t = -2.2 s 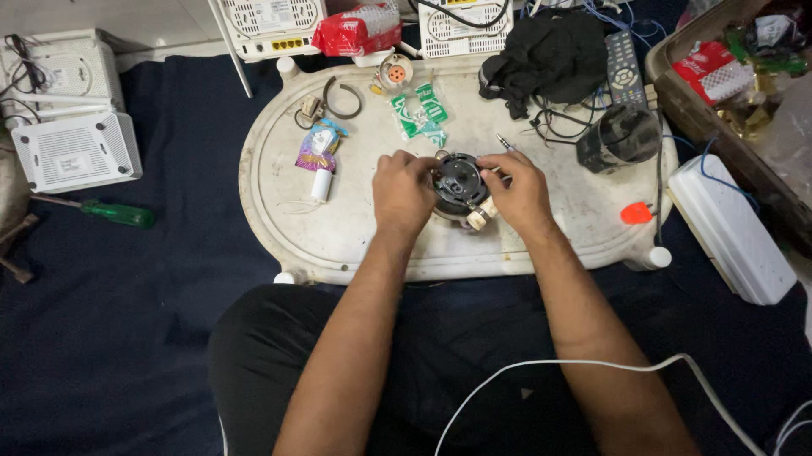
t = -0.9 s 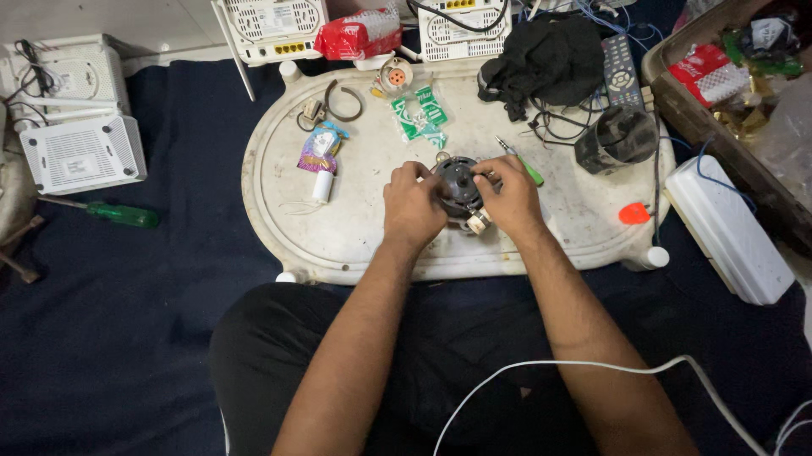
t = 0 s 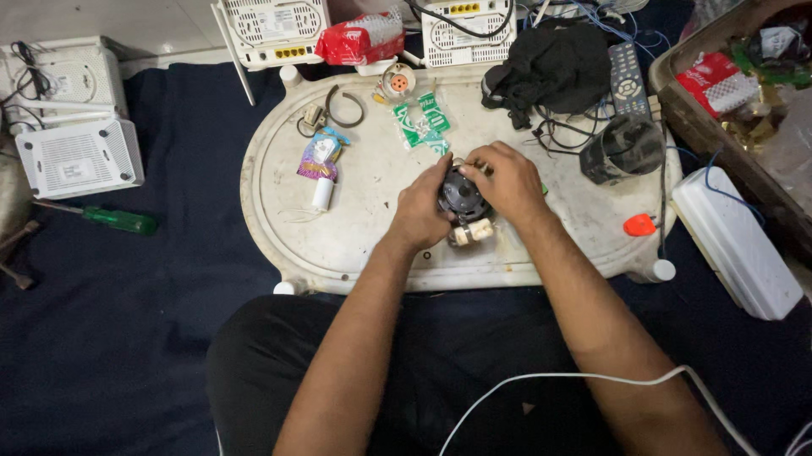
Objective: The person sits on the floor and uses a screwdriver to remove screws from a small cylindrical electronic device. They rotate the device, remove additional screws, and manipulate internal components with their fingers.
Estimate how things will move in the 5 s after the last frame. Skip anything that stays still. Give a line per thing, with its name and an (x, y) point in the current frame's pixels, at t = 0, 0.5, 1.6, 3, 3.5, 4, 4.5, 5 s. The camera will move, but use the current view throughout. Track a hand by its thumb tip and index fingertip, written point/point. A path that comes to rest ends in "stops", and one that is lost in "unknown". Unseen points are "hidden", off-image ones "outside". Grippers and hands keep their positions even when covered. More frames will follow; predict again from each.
black cylindrical electric motor: (463, 198) (460, 188) (462, 189) (454, 186) (460, 186) (448, 169) (452, 167) (462, 170)
left hand: (452, 218)/(448, 153) (476, 213)/(454, 171) (451, 197)/(449, 169) (444, 213)/(445, 172) (470, 217)/(448, 152) (466, 180)/(430, 154) (467, 182)/(433, 158) (452, 172)/(429, 164)
right hand: (463, 172)/(471, 165) (477, 175)/(485, 172) (484, 180)/(487, 174) (464, 213)/(464, 201) (476, 185)/(479, 164) (500, 157)/(485, 156) (496, 161)/(474, 161) (500, 161)/(474, 164)

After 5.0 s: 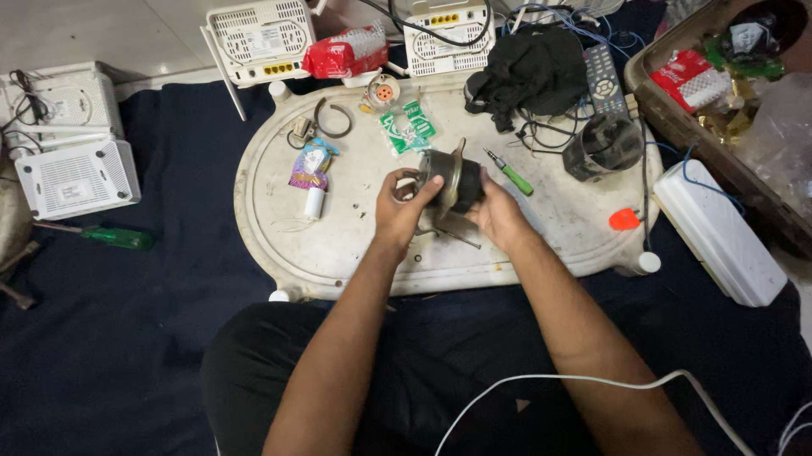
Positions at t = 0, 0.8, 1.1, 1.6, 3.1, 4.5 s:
black cylindrical electric motor: (449, 181) (445, 202) (451, 201) (451, 205) (439, 205) (446, 205)
left hand: (437, 184)/(416, 177) (421, 190)/(424, 200) (414, 192)/(437, 207) (416, 207)/(407, 201) (436, 211)/(428, 170) (465, 235)/(432, 168)
right hand: (486, 170)/(462, 174) (474, 178)/(472, 174) (475, 175)/(467, 176) (466, 180)/(467, 180) (438, 209)/(440, 192) (464, 190)/(459, 176)

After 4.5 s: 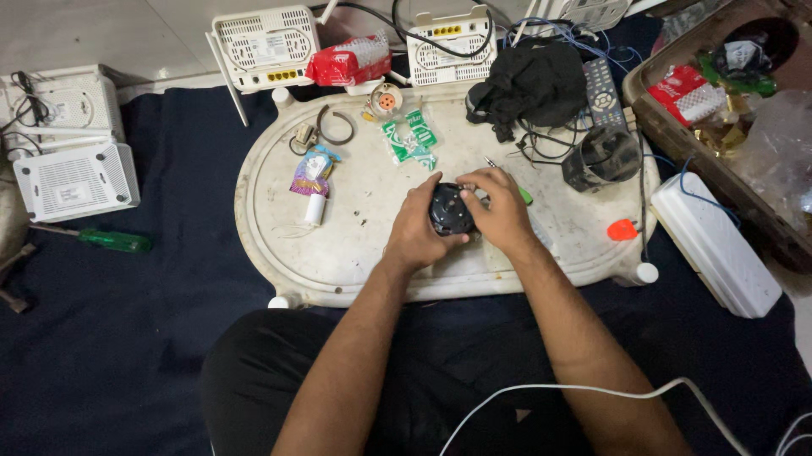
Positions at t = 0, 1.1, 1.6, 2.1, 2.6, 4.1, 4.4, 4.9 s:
small light-green screwdriver: (514, 185) (514, 185) (514, 185) (507, 182) (497, 183) (483, 181) (480, 182) (487, 182)
left hand: (467, 241)/(436, 174) (469, 242)/(453, 177) (469, 240)/(450, 174) (468, 236)/(444, 179) (468, 235)/(439, 177) (465, 249)/(450, 176) (466, 245)/(441, 174) (465, 232)/(423, 174)
right hand: (467, 196)/(462, 182) (475, 183)/(470, 177) (476, 180)/(469, 175) (503, 198)/(510, 186) (493, 200)/(502, 178) (474, 188)/(486, 182) (469, 187)/(478, 175) (475, 185)/(480, 180)

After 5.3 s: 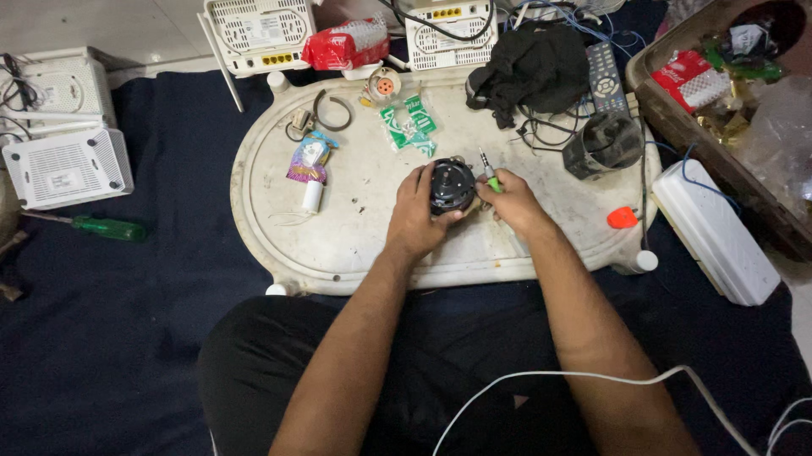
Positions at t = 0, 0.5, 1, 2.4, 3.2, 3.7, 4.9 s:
small light-green screwdriver: (491, 179) (488, 167) (494, 168) (494, 173) (482, 177) (480, 190) (530, 172)
left hand: (462, 219)/(429, 163) (453, 201)/(432, 176) (444, 204)/(428, 170) (435, 197)/(427, 171) (439, 202)/(418, 157) (436, 205)/(435, 163) (452, 217)/(432, 154)
right hand: (479, 187)/(478, 187) (477, 173)/(478, 182) (482, 168)/(481, 173) (478, 171)/(491, 168) (473, 185)/(474, 159) (464, 201)/(478, 183) (467, 197)/(477, 176)

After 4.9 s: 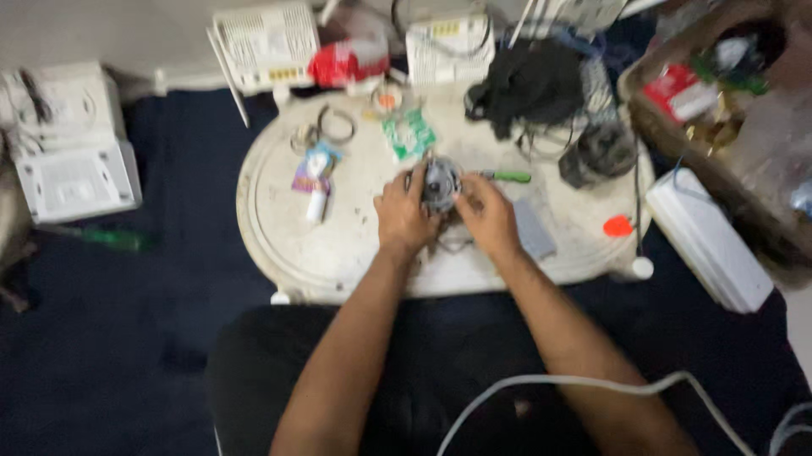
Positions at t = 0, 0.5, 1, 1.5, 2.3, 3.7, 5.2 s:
black cylindrical electric motor: (440, 186) (451, 210) (447, 207) (448, 205) (449, 208) (439, 207) (448, 209)
left hand: (442, 216)/(423, 157) (455, 238)/(432, 189) (449, 228)/(427, 189) (446, 231)/(436, 197) (438, 236)/(434, 217) (427, 226)/(427, 192) (458, 240)/(451, 199)
right hand: (455, 197)/(465, 178) (465, 198)/(477, 199) (466, 197)/(475, 192) (485, 199)/(478, 193) (469, 194)/(475, 189) (464, 219)/(463, 196) (469, 206)/(478, 206)

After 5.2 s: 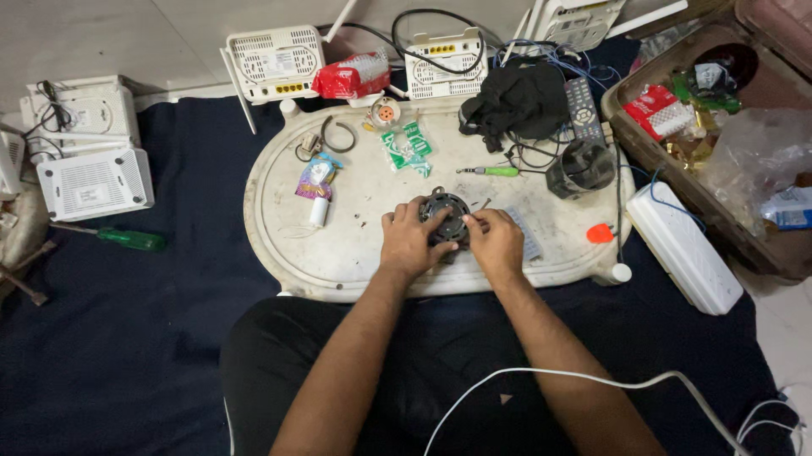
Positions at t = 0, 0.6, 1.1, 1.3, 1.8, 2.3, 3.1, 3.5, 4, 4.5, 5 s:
black cylindrical electric motor: (445, 220) (446, 221) (446, 220) (447, 219) (446, 219) (447, 220) (446, 221) (442, 223) (431, 212) (430, 216) (436, 220)
left hand: (455, 251)/(449, 211) (457, 251)/(449, 212) (458, 249)/(449, 209) (458, 249)/(448, 210) (458, 247)/(448, 209) (459, 249)/(449, 210) (458, 252)/(451, 212) (455, 252)/(446, 212) (439, 227)/(417, 198) (449, 229)/(406, 193) (444, 212)/(420, 190)
right hand: (466, 217)/(475, 218) (469, 218)/(471, 210) (467, 216)/(470, 209) (472, 218)/(473, 211) (470, 216)/(473, 209) (466, 215)/(476, 211) (466, 214)/(476, 205) (468, 217)/(470, 206) (462, 228)/(463, 210) (448, 245)/(462, 203) (465, 213)/(450, 204)

